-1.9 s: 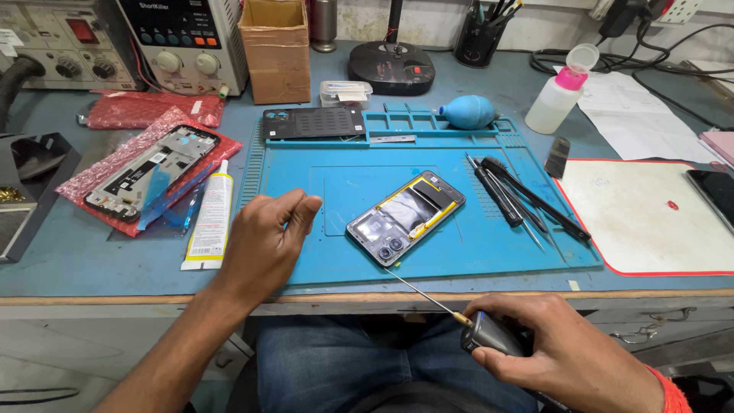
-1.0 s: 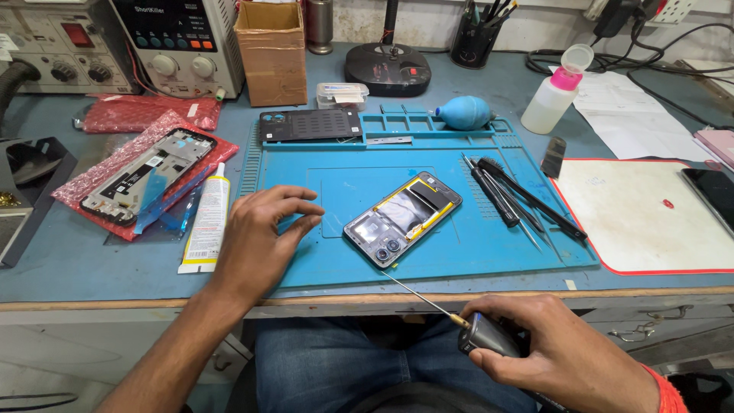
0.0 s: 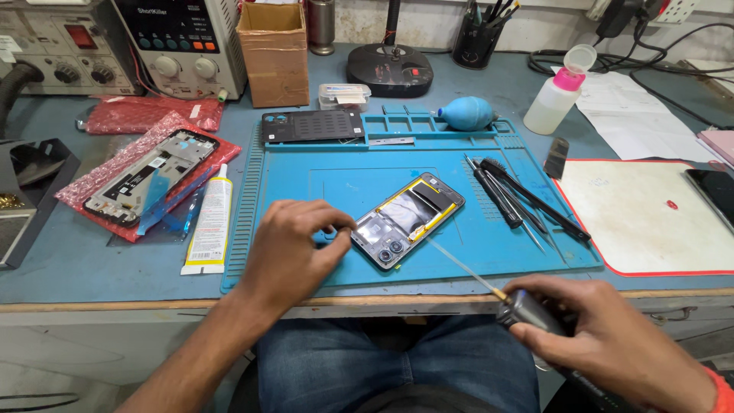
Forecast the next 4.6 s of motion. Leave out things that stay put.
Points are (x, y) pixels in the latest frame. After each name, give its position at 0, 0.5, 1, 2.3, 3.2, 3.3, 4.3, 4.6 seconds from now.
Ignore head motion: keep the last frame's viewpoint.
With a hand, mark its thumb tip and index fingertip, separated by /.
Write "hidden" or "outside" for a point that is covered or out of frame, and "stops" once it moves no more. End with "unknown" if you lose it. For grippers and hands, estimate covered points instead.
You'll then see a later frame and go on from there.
opened smartphone with yellow-edged battery: (407, 220) (407, 220) (407, 220) (407, 220) (411, 219) (411, 220) (431, 236) (427, 236)
black rotary tool with thin metal rod: (539, 318) (562, 296) (557, 292) (539, 256) (513, 231) (515, 232) (551, 247) (590, 277)
left hand: (349, 233)/(351, 231) (344, 225)/(340, 234) (368, 236)/(373, 226) (369, 202)/(357, 221) (404, 262)/(401, 200) (402, 262)/(400, 202) (395, 275)/(417, 192) (371, 268)/(386, 205)
right hand: (513, 332)/(511, 307) (535, 300)/(532, 278) (525, 294)/(529, 282) (504, 255)/(529, 246) (480, 231)/(506, 220) (482, 233)/(507, 220) (522, 258)/(528, 232) (576, 300)/(562, 264)

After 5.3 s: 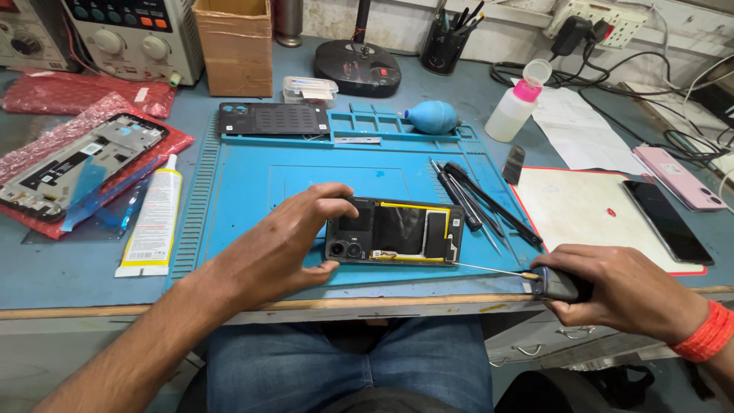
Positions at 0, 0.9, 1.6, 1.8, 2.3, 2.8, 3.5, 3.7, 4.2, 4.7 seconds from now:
black rotary tool with thin metal rod: (567, 286) (564, 280) (556, 278) (560, 278) (556, 278) (554, 278) (548, 277) (543, 276) (517, 274) (498, 273)
left hand: (334, 268)/(349, 209) (334, 264)/(345, 206) (335, 266)/(345, 207) (336, 265)/(345, 206) (334, 265)/(343, 206) (334, 267)/(343, 207) (333, 267)/(332, 211) (331, 268)/(331, 212) (330, 274)/(335, 212) (327, 273)/(339, 209)
right hand: (555, 305)/(536, 265) (552, 304)/(530, 258) (546, 304)/(522, 256) (548, 303)/(526, 255) (547, 302)/(522, 255) (542, 303)/(522, 255) (537, 300)/(515, 252) (531, 300)/(508, 251) (506, 298)/(483, 249) (491, 295)/(465, 248)

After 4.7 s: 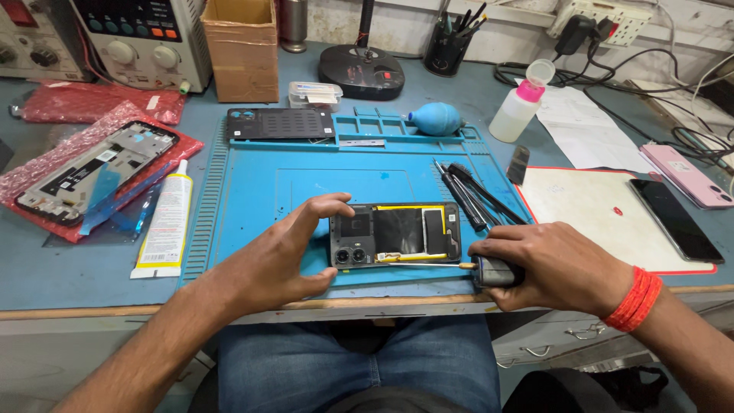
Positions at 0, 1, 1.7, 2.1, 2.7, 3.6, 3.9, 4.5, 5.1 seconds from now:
black rotary tool with thin metal rod: (503, 273) (483, 269) (481, 269) (478, 270) (473, 270) (464, 271) (484, 269) (473, 269) (468, 271)
right hand: (497, 295)/(470, 249) (481, 295)/(449, 242) (479, 297)/(446, 244) (473, 294)/(445, 244) (467, 297)/(439, 244) (461, 297)/(433, 245) (478, 301)/(451, 242) (470, 299)/(441, 241) (465, 298)/(439, 245)

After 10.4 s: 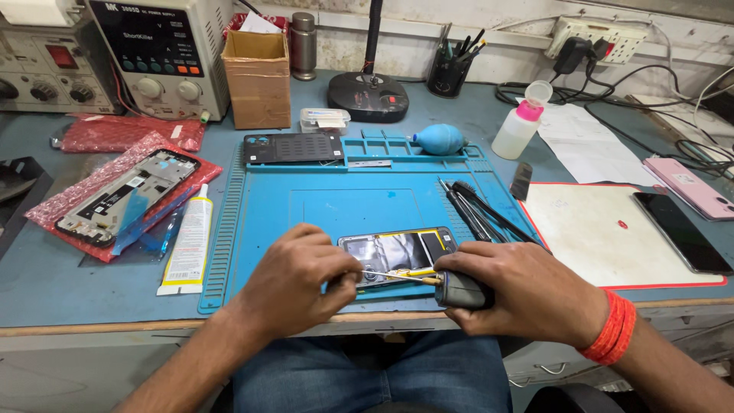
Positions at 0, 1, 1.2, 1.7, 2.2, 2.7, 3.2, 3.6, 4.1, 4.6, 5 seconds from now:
opened smartphone with yellow-edged battery: (398, 257) (398, 257) (398, 257) (398, 257) (398, 257) (405, 255) (397, 241) (392, 238) stops
black rotary tool with thin metal rod: (469, 290) (477, 291) (477, 291) (476, 293) (482, 288) (472, 339) (447, 359) (438, 362) (430, 359) stops
left hand: (353, 282)/(354, 275) (311, 244)/(304, 246) (305, 255)/(309, 247) (303, 260)/(300, 251) (331, 274)/(334, 225) (357, 293)/(355, 232) (362, 287)/(345, 228) (362, 288)/(343, 229) (360, 288)/(340, 230) stops
right hand: (460, 315)/(435, 263) (462, 313)/(446, 265) (463, 314)/(446, 266) (459, 316)/(445, 267) (469, 309)/(452, 262) (458, 340)/(453, 327) (424, 361)/(423, 337) (415, 362)/(422, 344) (405, 355)/(411, 336) (405, 356)/(410, 339) (407, 357)/(398, 330)

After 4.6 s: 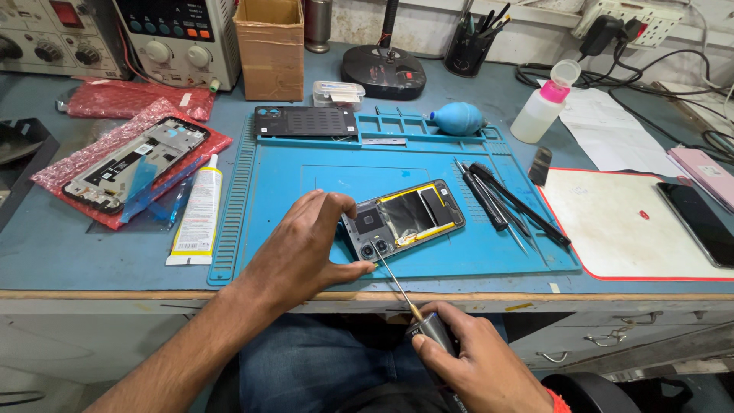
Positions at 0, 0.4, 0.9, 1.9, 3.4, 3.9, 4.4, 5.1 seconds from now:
black rotary tool with thin metal rod: (437, 340) (434, 338) (454, 322) (464, 285) (462, 279) (457, 244) (476, 242) (488, 259)
left hand: (369, 269)/(350, 208) (371, 269)/(348, 210) (366, 265)/(361, 204) (338, 248)/(337, 244) (334, 232)/(337, 223) (330, 224)/(315, 227) (307, 229)/(310, 214) (365, 264)/(364, 199)
right hand: (411, 338)/(415, 322) (413, 339)/(404, 312) (425, 330)/(427, 301) (446, 311)/(437, 260) (443, 305)/(441, 252) (440, 264)/(442, 224) (452, 254)/(463, 232) (468, 283)/(465, 235)

